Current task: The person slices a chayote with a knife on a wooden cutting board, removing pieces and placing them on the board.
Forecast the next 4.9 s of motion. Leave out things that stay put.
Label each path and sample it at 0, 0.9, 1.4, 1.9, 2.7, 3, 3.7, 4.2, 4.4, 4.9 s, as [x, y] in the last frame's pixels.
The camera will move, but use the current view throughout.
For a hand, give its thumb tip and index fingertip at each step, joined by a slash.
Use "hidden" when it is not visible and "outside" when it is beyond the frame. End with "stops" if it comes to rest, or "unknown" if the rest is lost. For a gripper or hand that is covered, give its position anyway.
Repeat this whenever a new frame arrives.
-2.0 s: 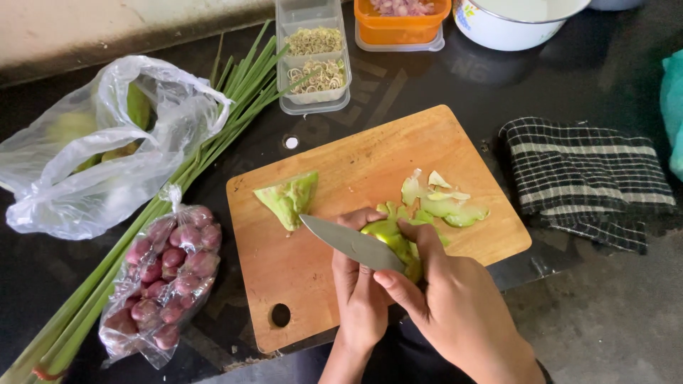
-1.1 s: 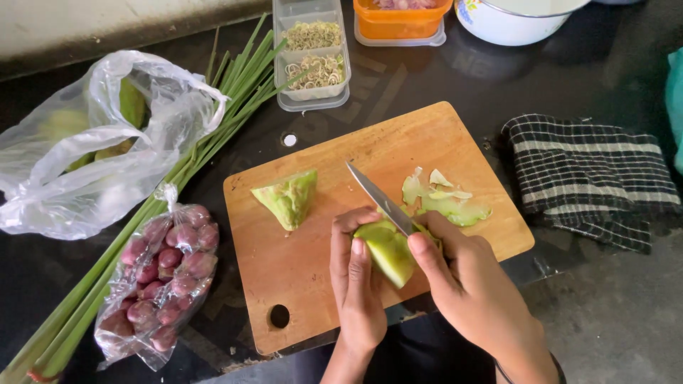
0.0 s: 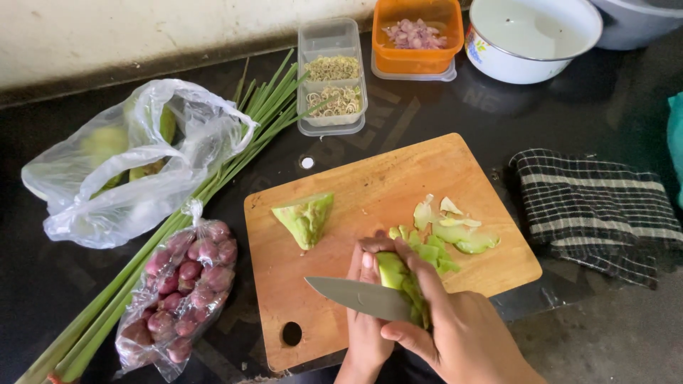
kitchen knife with brown handle: [384, 303] [378, 288] [384, 288] [385, 283] [375, 268] [396, 246] [389, 289] [383, 285] [380, 280] [370, 273]
peeled chayote half: [395, 275] [394, 268] [401, 275] [372, 265] [386, 284] [367, 270] [378, 257] [379, 255] [380, 255] [370, 248]
left hand: [363, 256]/[397, 252] [366, 254]/[397, 253] [369, 252]/[397, 253] [330, 259]/[371, 240] [359, 257]/[388, 246] [337, 263]/[359, 230] [344, 252]/[380, 235] [345, 251]/[378, 233] [351, 256]/[380, 240] [342, 257]/[374, 235]
right hand: [385, 329]/[407, 243] [389, 311]/[394, 249] [405, 306]/[419, 303] [389, 299]/[379, 240] [394, 291]/[384, 248] [407, 270]/[402, 226] [395, 304]/[397, 233] [387, 301]/[398, 238] [385, 297]/[395, 238] [376, 297]/[377, 247]

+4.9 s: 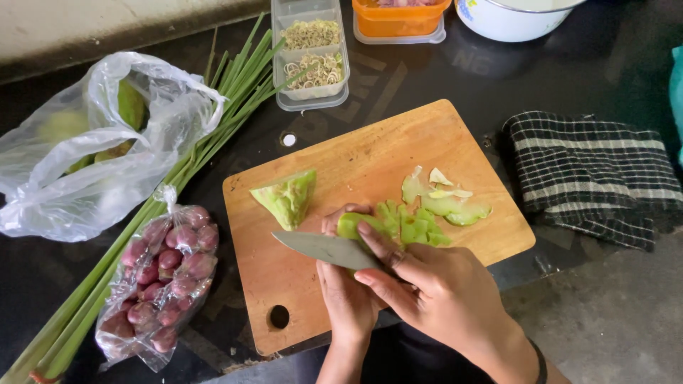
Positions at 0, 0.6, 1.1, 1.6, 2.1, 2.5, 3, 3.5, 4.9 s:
kitchen knife with brown handle: [356, 255] [370, 256] [363, 246] [381, 216] [393, 218] [364, 264] [358, 263] [350, 259] [379, 233]
peeled chayote half: [357, 228] [367, 238] [363, 238] [361, 247] [352, 243] [351, 234] [347, 231] [350, 234] [354, 241]
left hand: [327, 239]/[361, 213] [328, 241]/[359, 215] [331, 245]/[361, 213] [320, 236]/[350, 209] [311, 231]/[339, 205] [302, 240]/[326, 210] [359, 234]/[328, 212] [309, 247]/[332, 216] [311, 227]/[337, 200]
right hand: [364, 279]/[364, 227] [381, 275]/[384, 214] [373, 268]/[373, 225] [395, 235]/[393, 218] [405, 239]/[413, 186] [380, 281]/[386, 205] [367, 281]/[380, 208] [359, 278]/[376, 208] [395, 258]/[407, 193]

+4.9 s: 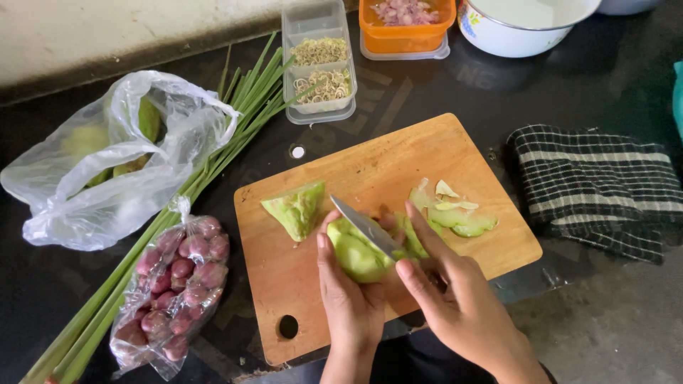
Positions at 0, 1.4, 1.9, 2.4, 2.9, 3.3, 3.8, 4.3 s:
kitchen knife with brown handle: [384, 242] [362, 257] [363, 260] [384, 239] [380, 257] [399, 254] stops
left hand: [319, 236]/[344, 210] [326, 248]/[334, 221] [327, 256]/[338, 229] [340, 245]/[328, 219] [329, 244]/[331, 221] [324, 241]/[333, 218] [325, 246]/[327, 221] [322, 246]/[326, 222]
right hand: [401, 267]/[412, 203] [372, 277]/[397, 215] [367, 284]/[400, 222] [401, 256]/[398, 213] [397, 271]/[394, 220] [416, 250]/[384, 213] [419, 242]/[385, 222] [416, 242]/[381, 259]

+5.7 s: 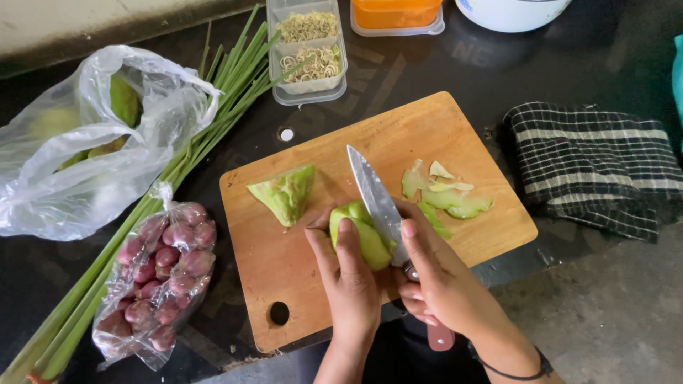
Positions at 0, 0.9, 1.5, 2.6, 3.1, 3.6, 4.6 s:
left hand: [343, 228]/[341, 213] [330, 230]/[331, 208] [333, 228]/[332, 203] [344, 224]/[352, 208] [343, 225]/[346, 205] [334, 225]/[343, 202] [341, 222]/[352, 207]
right hand: [409, 222]/[375, 212] [420, 214]/[387, 214] [423, 217]/[386, 205] [413, 215]/[378, 213] [423, 208]/[394, 204] [421, 211]/[391, 200] [409, 216]/[378, 209]

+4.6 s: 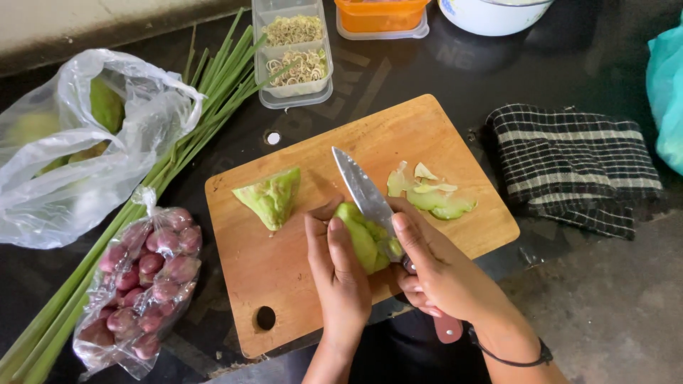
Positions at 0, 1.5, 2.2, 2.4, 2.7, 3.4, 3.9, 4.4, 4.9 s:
kitchen knife with brown handle: [388, 233] [395, 210] [387, 211] [388, 208] [387, 208] [393, 213] [362, 220] [373, 221] [378, 212]
peeled chayote half: [363, 237] [357, 209] [359, 214] [361, 213] [365, 216] [361, 213] [357, 210] [358, 211] [350, 208]
left hand: [334, 222]/[345, 207] [333, 191]/[346, 169] [335, 195]/[353, 177] [339, 197]/[356, 176] [343, 196]/[358, 175] [341, 200]/[350, 173] [335, 202]/[347, 180] [332, 201]/[346, 177] [318, 200]/[340, 176]
right hand: [401, 215]/[370, 209] [407, 181]/[368, 177] [402, 191]/[377, 182] [400, 194]/[370, 186] [395, 191]/[374, 178] [403, 187]/[376, 181] [372, 240]/[375, 193] [381, 231]/[373, 195] [388, 228]/[378, 200]

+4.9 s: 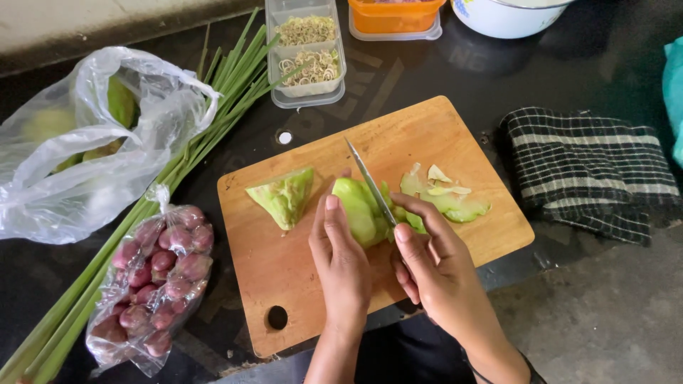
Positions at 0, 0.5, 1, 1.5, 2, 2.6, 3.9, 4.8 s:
kitchen knife with brown handle: [388, 214] [373, 233] [368, 231] [370, 231] [364, 227] [393, 211] [393, 229] [389, 232]
left hand: [329, 202]/[350, 178] [319, 203]/[343, 179] [317, 209]/[340, 183] [318, 212]/[341, 184] [317, 212]/[341, 188] [310, 212]/[333, 182] [327, 207]/[365, 200] [320, 208]/[355, 185]
right hand: [399, 231]/[388, 203] [382, 252]/[385, 203] [377, 245]/[391, 188] [387, 247]/[388, 195] [377, 246]/[385, 190] [402, 228]/[388, 194] [413, 225]/[380, 194] [408, 229]/[377, 202]

